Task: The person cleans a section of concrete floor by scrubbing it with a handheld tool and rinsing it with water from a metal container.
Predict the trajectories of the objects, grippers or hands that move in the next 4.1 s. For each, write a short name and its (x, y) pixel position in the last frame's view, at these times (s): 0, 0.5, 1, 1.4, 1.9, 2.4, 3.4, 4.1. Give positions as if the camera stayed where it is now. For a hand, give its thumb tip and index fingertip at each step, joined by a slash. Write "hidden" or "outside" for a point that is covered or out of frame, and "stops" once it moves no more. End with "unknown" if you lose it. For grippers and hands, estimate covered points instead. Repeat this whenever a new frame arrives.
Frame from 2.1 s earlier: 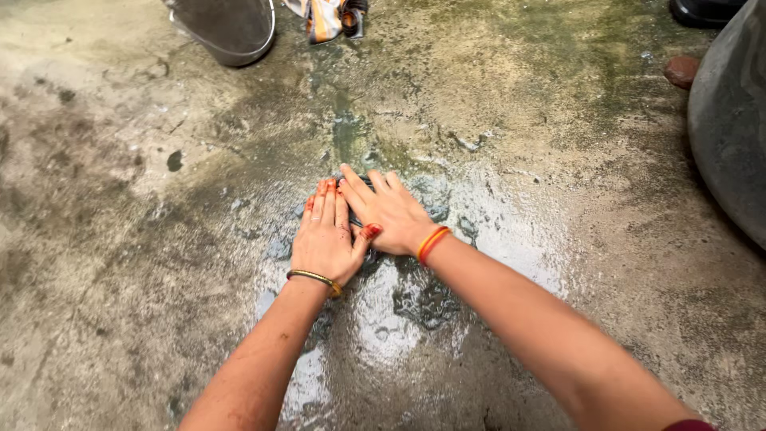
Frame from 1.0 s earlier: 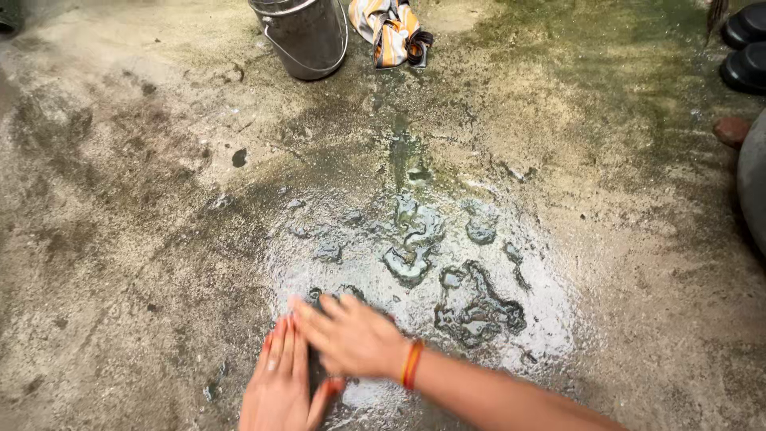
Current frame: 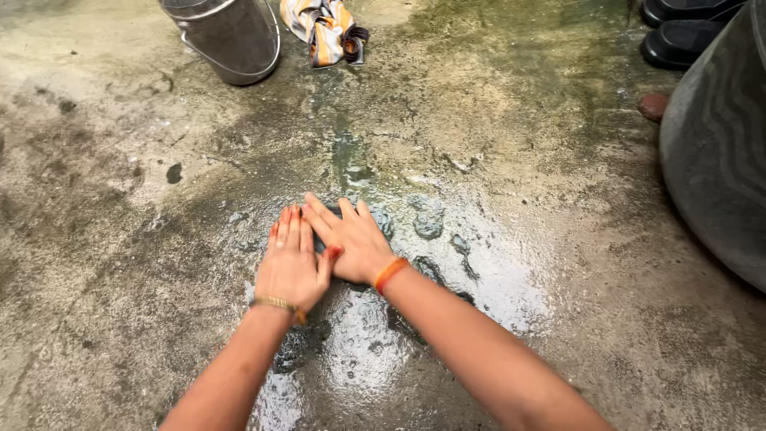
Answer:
oval grey scrub brush with red bristles: (321, 236) (388, 244) (453, 301) (469, 225) (517, 210) (473, 276) (449, 195) (563, 171)
left hand: (332, 247)/(300, 212) (393, 262)/(368, 218) (474, 342)/(432, 279) (479, 240)/(450, 192) (529, 227)/(499, 179) (482, 312)/(452, 257) (457, 217)/(427, 177) (572, 203)/(547, 154)
right hand: (324, 253)/(311, 207) (385, 258)/(379, 210) (445, 328)/(441, 268) (468, 240)/(463, 190) (513, 225)/(512, 178) (466, 306)/(458, 248) (441, 216)/(436, 171) (553, 188)/(560, 158)

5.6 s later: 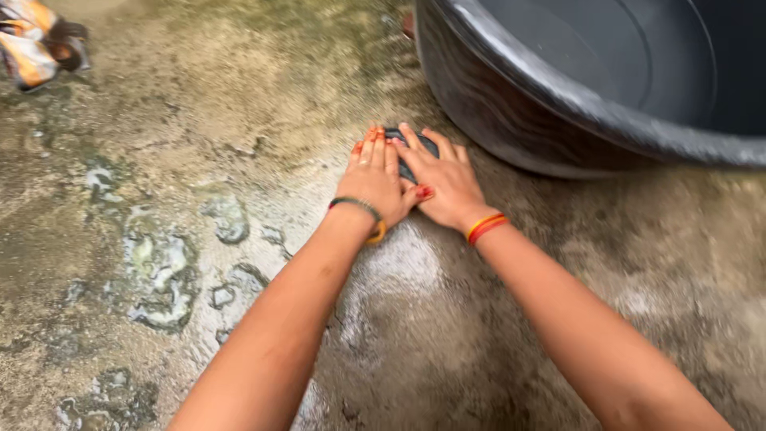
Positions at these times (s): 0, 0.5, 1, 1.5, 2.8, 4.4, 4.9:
oval grey scrub brush with red bristles: (405, 156) (436, 185) (459, 244) (520, 273) (616, 305) (636, 269) (647, 263)
left hand: (424, 188)/(388, 140) (454, 222)/(419, 162) (473, 290)/(443, 222) (537, 329)/(505, 247) (612, 337)/(613, 268) (625, 290)/(637, 235) (632, 282)/(644, 224)
right hand: (400, 183)/(400, 141) (425, 211)/(432, 167) (448, 268)/(457, 223) (504, 294)/(518, 249) (590, 305)/(622, 274) (623, 283)/(652, 245) (633, 274)/(663, 235)

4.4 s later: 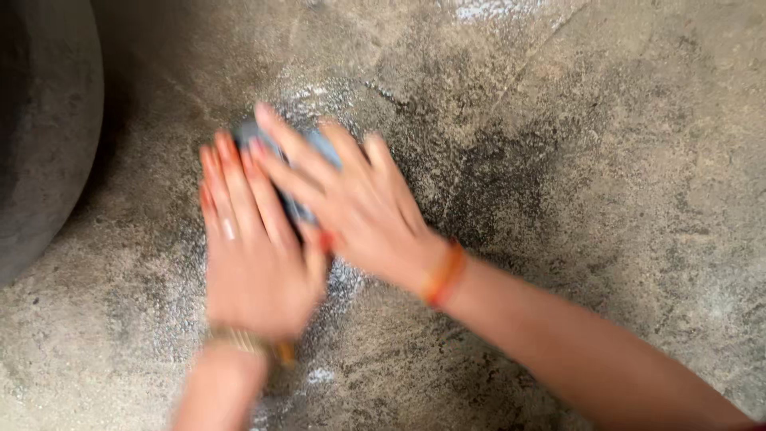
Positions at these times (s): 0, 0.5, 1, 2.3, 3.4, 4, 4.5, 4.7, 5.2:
oval grey scrub brush with red bristles: (293, 170) (292, 150) outside (184, 181) (459, 223) (427, 161) outside (356, 106) (302, 9)
left hand: (309, 207)/(243, 141) (306, 189)/(234, 116) (244, 18)/outside (227, 232)/(143, 181) (471, 262)/(431, 187) (441, 201)/(396, 126) (363, 42)/outside (377, 157)/(321, 88) (323, 68)/(269, 5)
right hand: (311, 187)/(266, 132) (300, 175)/(257, 106) (236, 30)/outside (219, 218)/(156, 175) (445, 246)/(446, 183) (414, 190)/(413, 129) (353, 44)/outside (357, 149)/(342, 81) (321, 59)/outside

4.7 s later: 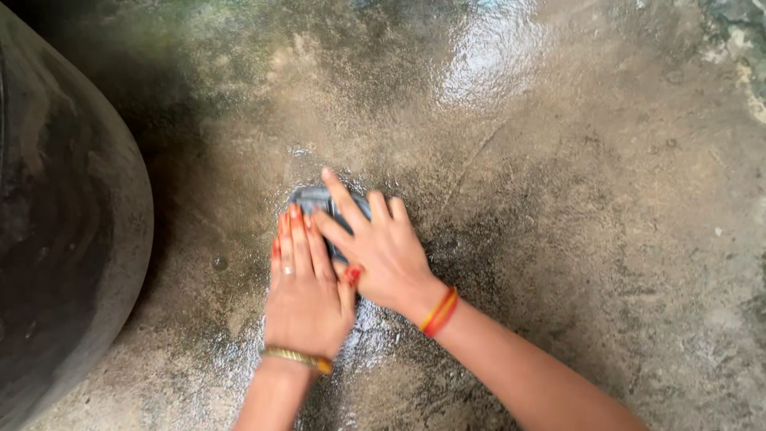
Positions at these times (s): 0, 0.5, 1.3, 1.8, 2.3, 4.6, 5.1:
oval grey scrub brush with red bristles: (332, 218) (288, 154) (284, 134) (289, 181) (192, 59) (260, 47) outside
left hand: (350, 255)/(304, 208) (306, 192)/(265, 153) (303, 164)/(256, 124) (321, 213)/(256, 174) (223, 60)/(171, 55) (297, 30)/(226, 26) outside
right hand: (336, 249)/(319, 201) (305, 184)/(276, 128) (303, 164)/(269, 106) (298, 206)/(265, 155) (209, 104)/(178, 56) (269, 88)/(244, 56) (334, 32)/outside

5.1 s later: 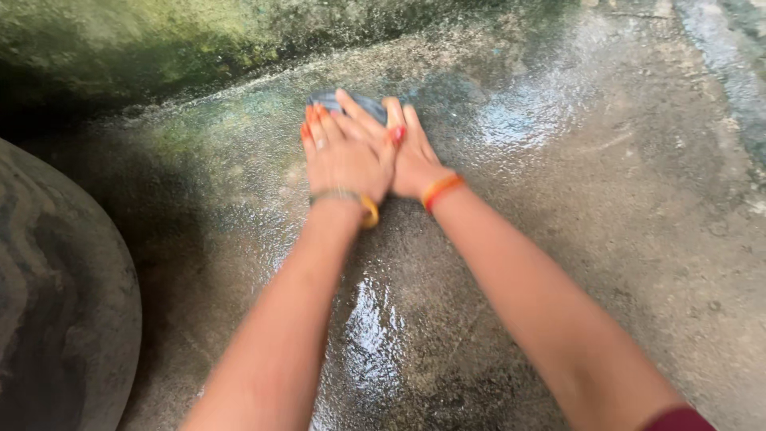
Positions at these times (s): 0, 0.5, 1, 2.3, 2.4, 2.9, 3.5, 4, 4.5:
oval grey scrub brush with red bristles: (349, 120) (400, 237) (404, 133) (401, 107) (401, 129) (383, 116) (375, 123) (365, 194) (368, 165)
left hand: (396, 129)/(329, 107) (462, 279)/(386, 243) (448, 152)/(392, 120) (439, 132)/(386, 105) (443, 158)/(393, 122) (417, 143)/(372, 119) (407, 143)/(359, 122) (404, 241)/(352, 214) (369, 204)/(317, 175)
right hand: (352, 157)/(333, 117) (417, 274)/(385, 239) (405, 182)/(389, 129) (397, 147)/(388, 116) (399, 165)/(388, 129) (379, 147)/(367, 113) (374, 156)/(360, 125) (373, 236)/(360, 211) (337, 219)/(324, 167)

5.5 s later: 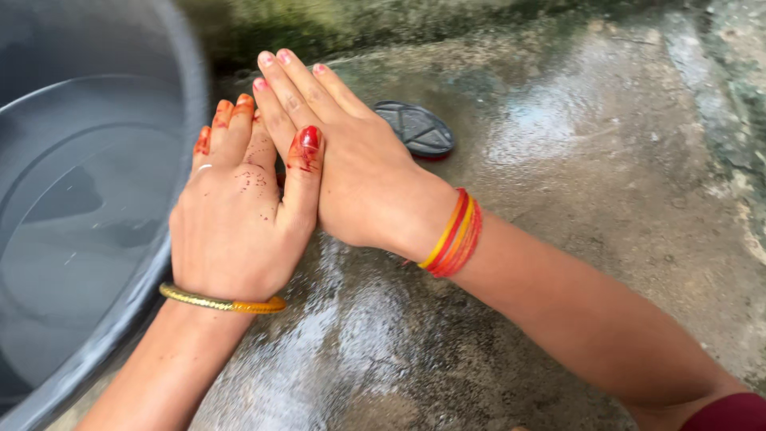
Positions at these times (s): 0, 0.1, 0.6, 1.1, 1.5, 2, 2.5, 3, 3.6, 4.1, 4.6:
left hand: (308, 142)/(260, 104) (270, 156)/(223, 113) outside outside outside outside outside outside outside outside outside
right hand: (293, 163)/(264, 78) (257, 177)/(222, 88) (2, 316)/outside outside outside outside outside outside outside outside outside

